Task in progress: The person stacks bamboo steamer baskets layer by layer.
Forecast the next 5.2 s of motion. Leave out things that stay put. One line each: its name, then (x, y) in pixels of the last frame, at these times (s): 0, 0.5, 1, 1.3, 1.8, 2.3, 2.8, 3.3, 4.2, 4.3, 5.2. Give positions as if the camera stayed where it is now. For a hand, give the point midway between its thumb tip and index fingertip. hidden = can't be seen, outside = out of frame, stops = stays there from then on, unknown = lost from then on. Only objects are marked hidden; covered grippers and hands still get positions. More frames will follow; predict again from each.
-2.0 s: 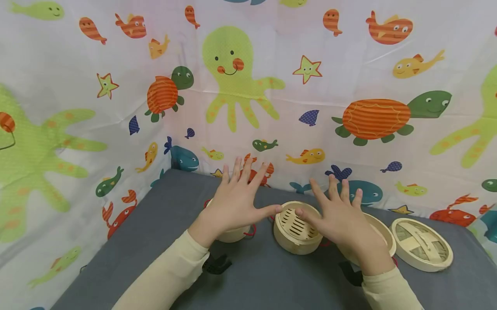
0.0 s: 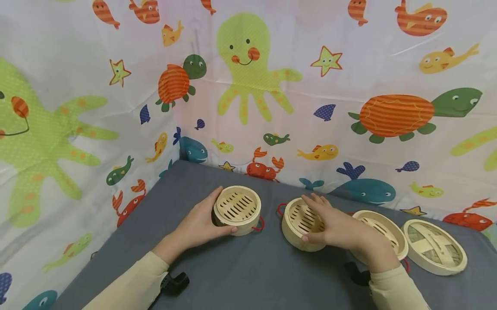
bamboo steamer basket with red handles: (305, 224) (306, 223) (305, 225) (303, 224) (299, 224) (300, 219) (302, 200) (285, 191) (253, 189) (250, 189) (237, 195)
right hand: (302, 214) (310, 218) (308, 219) (306, 217) (303, 219) (304, 213) (307, 194) (288, 185) (256, 184) (253, 184) (240, 188)

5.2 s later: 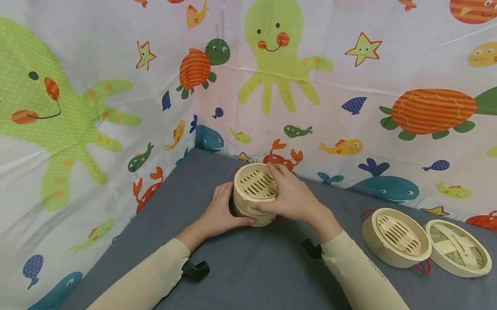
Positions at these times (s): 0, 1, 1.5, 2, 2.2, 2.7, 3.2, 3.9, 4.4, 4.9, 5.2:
right hand: (261, 181) (262, 183) (264, 182) (274, 179) (280, 179) (295, 182) (310, 183) (328, 190) (341, 193) (355, 198) (362, 202)

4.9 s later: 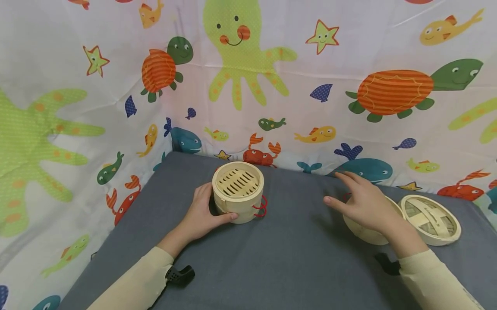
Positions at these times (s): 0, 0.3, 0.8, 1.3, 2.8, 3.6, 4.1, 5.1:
bamboo steamer basket with red handles: (374, 218) (374, 218) (374, 218) (374, 218) (369, 215) (352, 207) (338, 201) (322, 197)
right hand: (331, 186) (338, 189) (351, 195) (363, 201) (372, 205) (356, 195) (342, 190) (324, 187)

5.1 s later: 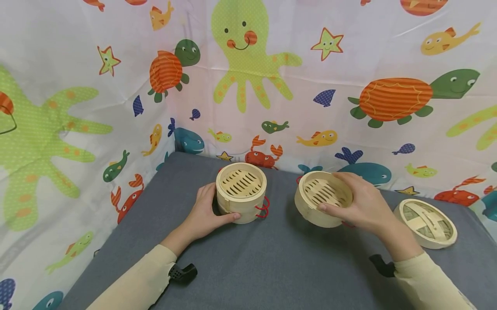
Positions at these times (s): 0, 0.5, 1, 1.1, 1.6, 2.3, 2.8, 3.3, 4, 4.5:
bamboo steamer basket with red handles: (324, 199) (310, 192) (303, 187) (300, 186) (294, 184) (291, 183) (287, 182) (281, 179) (269, 175) (261, 173)
right hand: (325, 189) (313, 184) (305, 179) (303, 178) (297, 175) (295, 175) (290, 174) (284, 171) (272, 166) (265, 163)

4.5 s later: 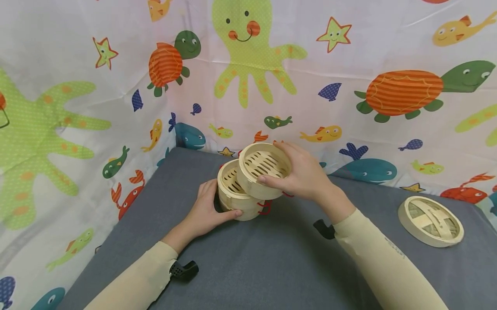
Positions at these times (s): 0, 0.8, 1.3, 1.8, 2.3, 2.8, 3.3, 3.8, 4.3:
bamboo steamer basket with red handles: (264, 171) (252, 169) (245, 168) stops
right hand: (268, 160) (254, 160) (249, 160) (246, 160) (246, 160) (245, 160) (246, 159) (257, 153) (276, 154)

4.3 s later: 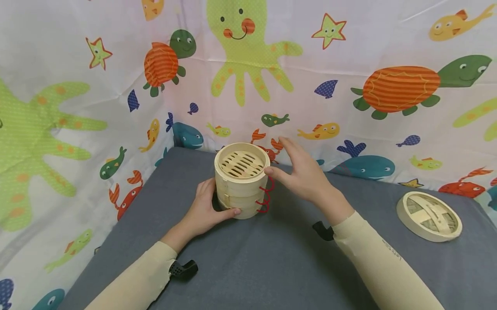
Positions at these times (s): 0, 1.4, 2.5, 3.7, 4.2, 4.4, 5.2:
right hand: (273, 153) (320, 163) (357, 177) (403, 193) (412, 205) (411, 212) (422, 211)

